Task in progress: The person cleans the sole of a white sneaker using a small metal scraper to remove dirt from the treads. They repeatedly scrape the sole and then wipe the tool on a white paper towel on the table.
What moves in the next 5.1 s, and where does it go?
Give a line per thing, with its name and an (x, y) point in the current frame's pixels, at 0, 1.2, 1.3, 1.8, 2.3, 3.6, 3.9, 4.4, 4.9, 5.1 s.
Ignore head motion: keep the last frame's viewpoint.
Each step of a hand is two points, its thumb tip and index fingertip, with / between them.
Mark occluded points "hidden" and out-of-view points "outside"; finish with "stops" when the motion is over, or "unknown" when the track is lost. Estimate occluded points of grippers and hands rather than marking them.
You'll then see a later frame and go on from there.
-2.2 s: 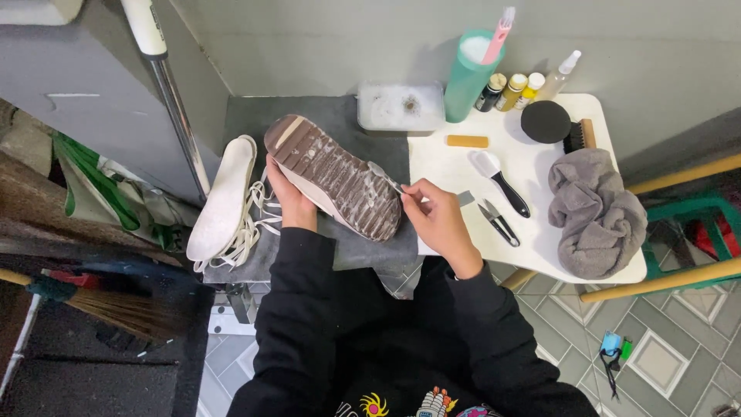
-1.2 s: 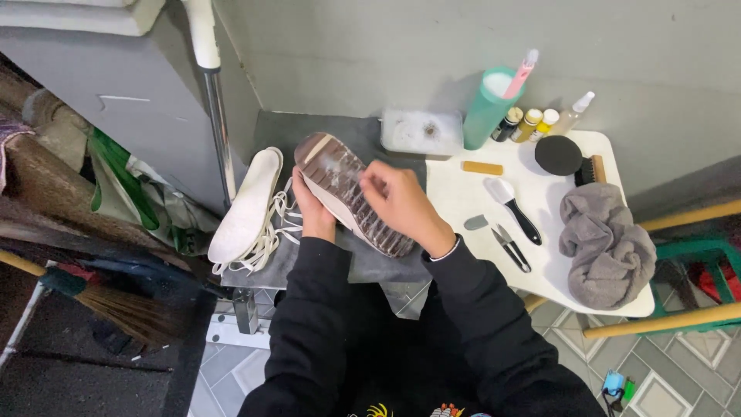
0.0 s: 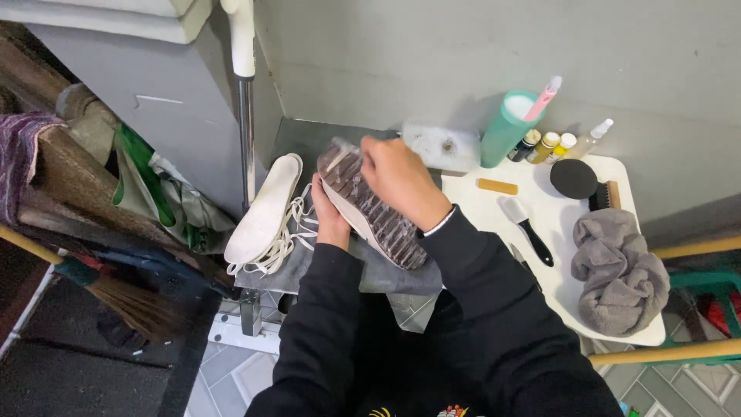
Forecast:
small thin cleaning brush: (357, 152) (452, 144) (455, 148) (455, 176) (442, 170) (368, 177) (369, 193) (376, 196) (383, 200) (392, 186)
right hand: (365, 168)/(363, 172) (459, 152)/(456, 155) (459, 153)/(459, 152) (454, 181)/(454, 177) (431, 170)/(431, 164) (373, 193)/(373, 200) (372, 200)/(374, 207) (380, 204)/(381, 209) (388, 207)/(387, 214) (400, 194)/(400, 201)

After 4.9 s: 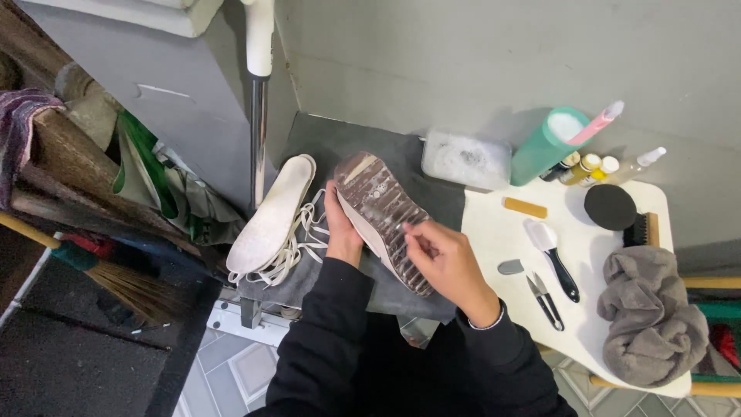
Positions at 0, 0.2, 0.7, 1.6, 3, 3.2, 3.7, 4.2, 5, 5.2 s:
small thin cleaning brush: (404, 227) (416, 211) (418, 224) (422, 252) (449, 283) (453, 283) (442, 309) (462, 271) (433, 263) (418, 263)
right hand: (409, 235)/(408, 243) (424, 222)/(423, 230) (424, 237)/(420, 244) (427, 268)/(423, 272) (451, 298)/(449, 302) (454, 298)/(452, 304) (450, 318)/(449, 325) (460, 292)/(456, 296) (434, 271)/(432, 276) (422, 268)/(422, 275)

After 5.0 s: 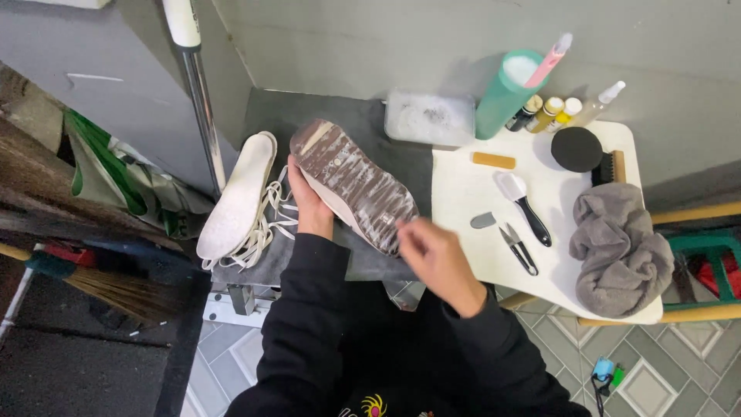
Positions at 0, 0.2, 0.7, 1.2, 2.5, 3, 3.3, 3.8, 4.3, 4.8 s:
small thin cleaning brush: (401, 225) (385, 226) (393, 189) (374, 180) (336, 136) (325, 131) (319, 155) (336, 149) (343, 159) (338, 180)
right hand: (402, 233)/(400, 238) (390, 231)/(390, 237) (389, 209)/(389, 214) (375, 194)/(376, 200) (344, 152)/(345, 158) (333, 148)/(335, 155) (334, 159)/(335, 162) (343, 165)/(342, 169) (353, 176)/(351, 175) (346, 195)/(347, 198)

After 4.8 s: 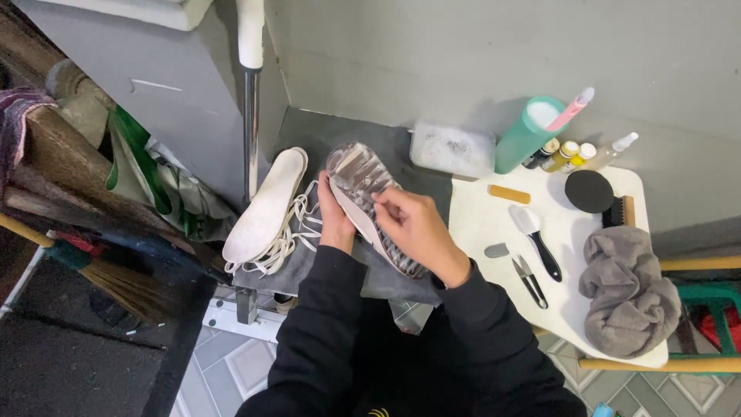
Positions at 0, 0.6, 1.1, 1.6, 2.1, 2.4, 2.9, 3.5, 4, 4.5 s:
small thin cleaning brush: (370, 195) (407, 186) (416, 219) (425, 245) (430, 259) (450, 246) (448, 248) (429, 287) (446, 269) (443, 283)
right hand: (377, 210)/(377, 212) (408, 202)/(405, 209) (414, 233)/(411, 236) (425, 257)/(421, 260) (429, 272)/(425, 277) (453, 264)/(449, 265) (455, 263)/(450, 264) (433, 298)/(431, 301) (449, 288)/(446, 291) (447, 297)/(445, 301)

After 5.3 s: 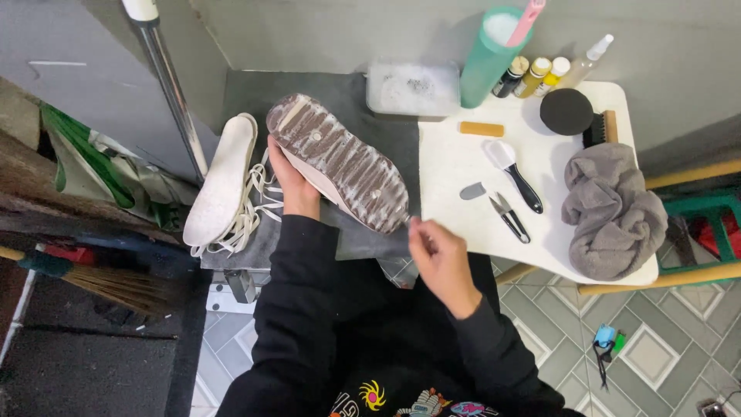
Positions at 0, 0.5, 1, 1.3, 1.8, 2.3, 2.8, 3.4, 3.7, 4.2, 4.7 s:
small thin cleaning brush: (410, 220) (409, 213) (399, 195) (391, 191) (382, 185) (360, 185) (355, 164) (338, 148) (322, 141) (307, 118) (309, 100)
left hand: (281, 121)/(299, 113) (283, 125)/(300, 116) (287, 128)/(302, 119) (289, 128)/(303, 119) (288, 128)/(304, 118) (289, 129)/(304, 119) stops
right hand: (409, 235)/(405, 243) (416, 228)/(410, 231) (401, 212)/(397, 214) (396, 208)/(393, 210) (388, 198)/(386, 206) (372, 195)/(373, 200) (366, 174)/(362, 178) (343, 161)/(342, 160) (336, 150)/(334, 151) (324, 131)/(323, 133) (313, 119)/(313, 125)

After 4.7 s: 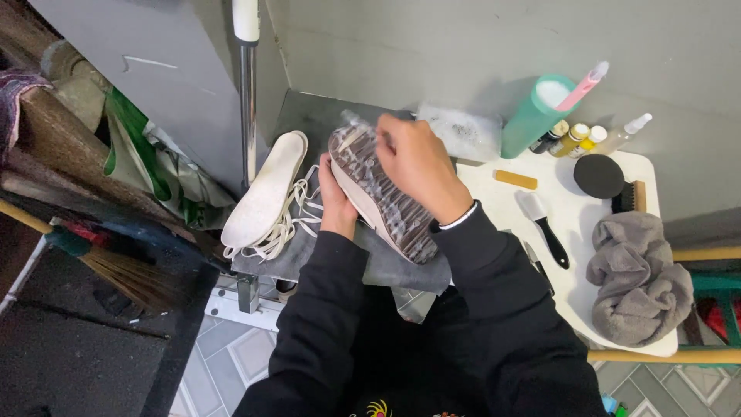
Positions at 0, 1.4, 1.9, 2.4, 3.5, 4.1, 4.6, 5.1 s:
small thin cleaning brush: (373, 130) (375, 137) (376, 136) (374, 136) (387, 154) (401, 164) (412, 185) (414, 216)
right hand: (373, 147)/(372, 152) (374, 147)/(374, 151) (380, 146)/(381, 153) (382, 146)/(384, 152) (390, 162)/(389, 164) (399, 182)/(398, 182) (413, 201)/(412, 203) (424, 216)/(421, 217)

